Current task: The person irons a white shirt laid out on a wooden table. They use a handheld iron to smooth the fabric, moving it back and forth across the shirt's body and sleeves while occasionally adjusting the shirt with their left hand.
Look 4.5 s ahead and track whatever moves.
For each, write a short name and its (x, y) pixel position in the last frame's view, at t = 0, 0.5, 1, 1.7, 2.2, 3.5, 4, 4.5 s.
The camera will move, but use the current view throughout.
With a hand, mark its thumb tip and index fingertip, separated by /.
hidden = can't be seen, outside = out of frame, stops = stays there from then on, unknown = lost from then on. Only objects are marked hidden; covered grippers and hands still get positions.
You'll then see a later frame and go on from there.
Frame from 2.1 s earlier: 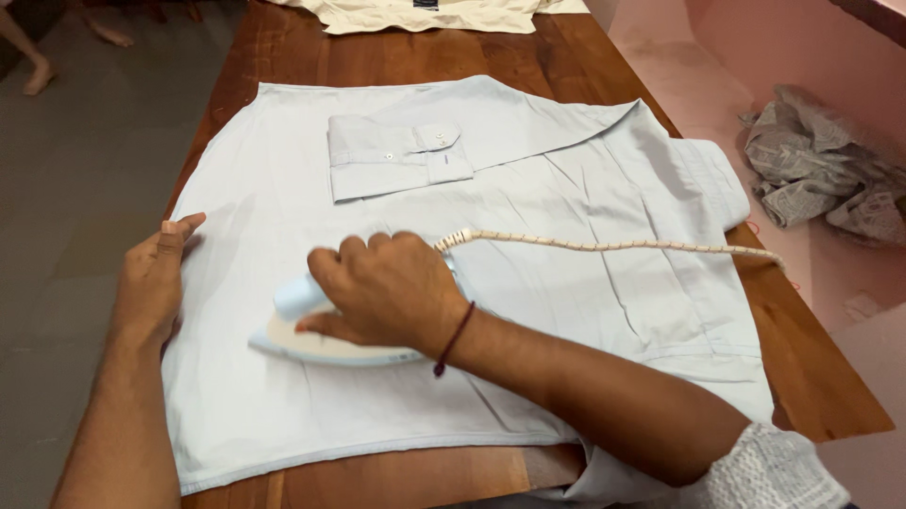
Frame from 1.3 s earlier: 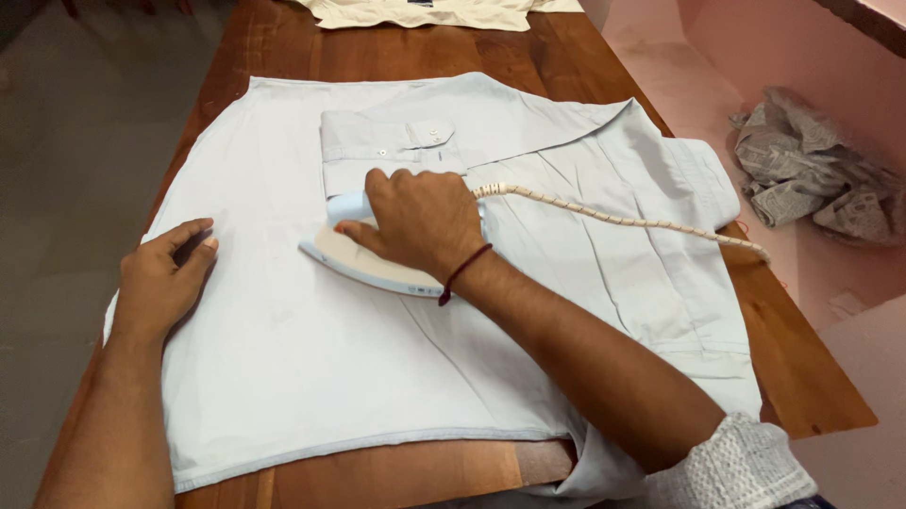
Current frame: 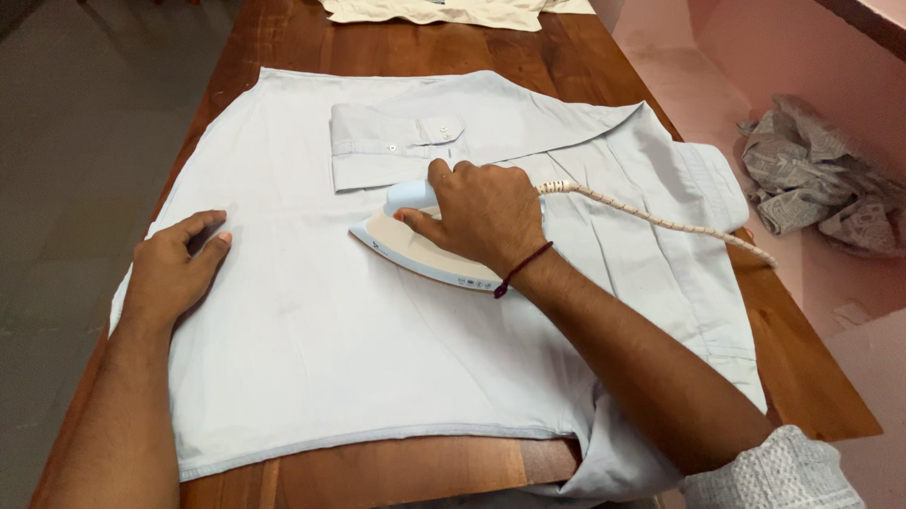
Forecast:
light blue and white corded iron: (439, 243) (444, 291) (436, 275) (455, 285) (479, 338) (443, 326) (426, 259) (398, 329)
left hand: (229, 241)/(218, 220) (229, 241)/(220, 219) (260, 243)/(245, 218) (255, 246)/(233, 218) (252, 244)/(230, 216) (239, 244)/(208, 217) stops
right hand: (402, 221)/(458, 205) (410, 288)/(462, 251) (402, 274)/(452, 233) (419, 285)/(469, 243) (460, 352)/(496, 292) (418, 331)/(459, 274) (368, 238)/(434, 228) (363, 334)/(406, 273)

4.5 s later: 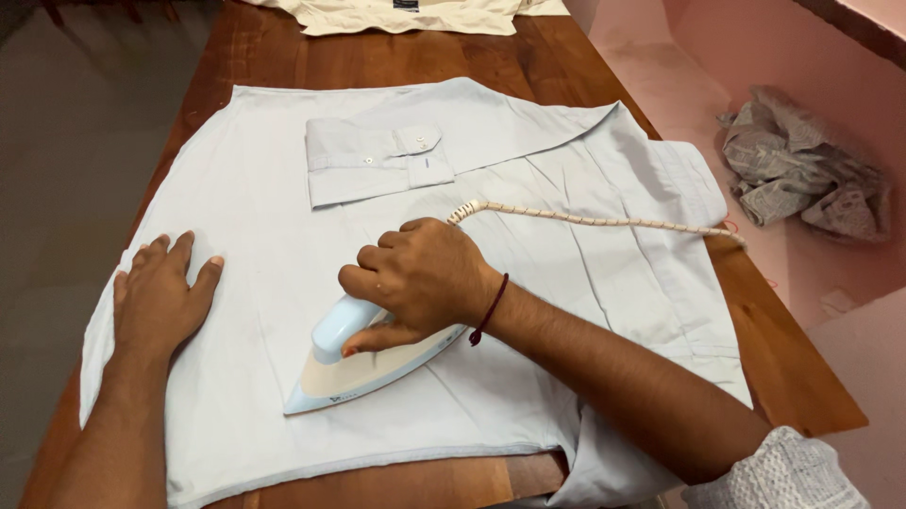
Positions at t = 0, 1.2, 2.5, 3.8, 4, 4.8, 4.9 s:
light blue and white corded iron: (377, 344) (324, 350) (276, 286) (214, 373) (222, 417) (205, 325) (198, 342)
left hand: (215, 264)/(184, 238) (128, 249)/(125, 231) (134, 285)/(127, 254) (120, 286)/(138, 276) (123, 285)/(142, 273) (26, 254)/(130, 267) (25, 253)/(133, 268)
right hand: (341, 350)/(383, 287) (275, 356)/(327, 297) (188, 277)/(256, 256) (135, 391)/(204, 324) (155, 441)/(212, 356) (105, 336)/(169, 280) (106, 360)/(157, 284)

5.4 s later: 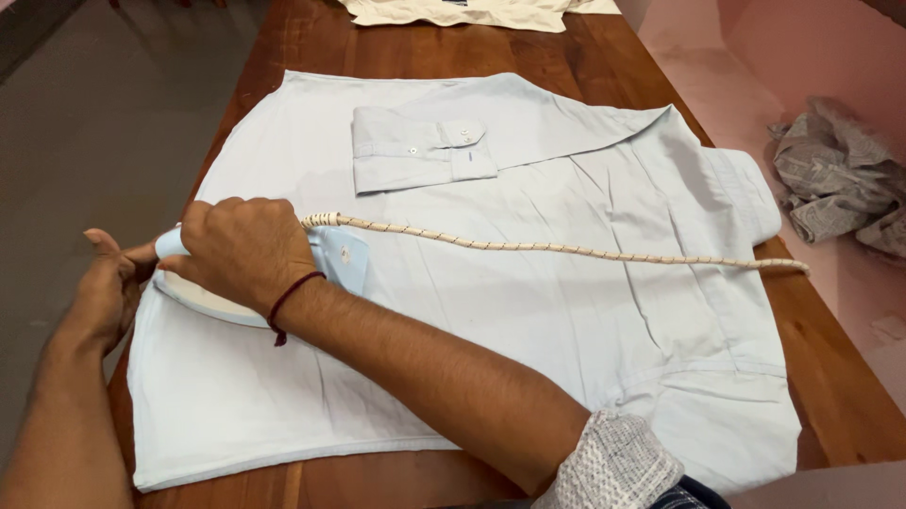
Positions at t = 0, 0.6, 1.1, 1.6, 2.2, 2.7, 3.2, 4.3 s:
light blue and white corded iron: (258, 276) (248, 367) (269, 361) (291, 288) (311, 396) (342, 276) (353, 318) (415, 251)
left hand: (86, 225)/(185, 244) (172, 242)/(185, 239) (183, 261)/(186, 241) (184, 259)/(184, 240) (185, 262)/(184, 242) (182, 263)/(184, 245) (185, 264)/(188, 242) (246, 312)/(230, 276)
right hand: (159, 271)/(222, 246) (154, 394)/(231, 335) (186, 375)/(255, 319) (206, 289)/(268, 256) (230, 421)/(308, 357) (271, 270)/(332, 241) (283, 317)/(353, 282) (362, 232)/(420, 217)

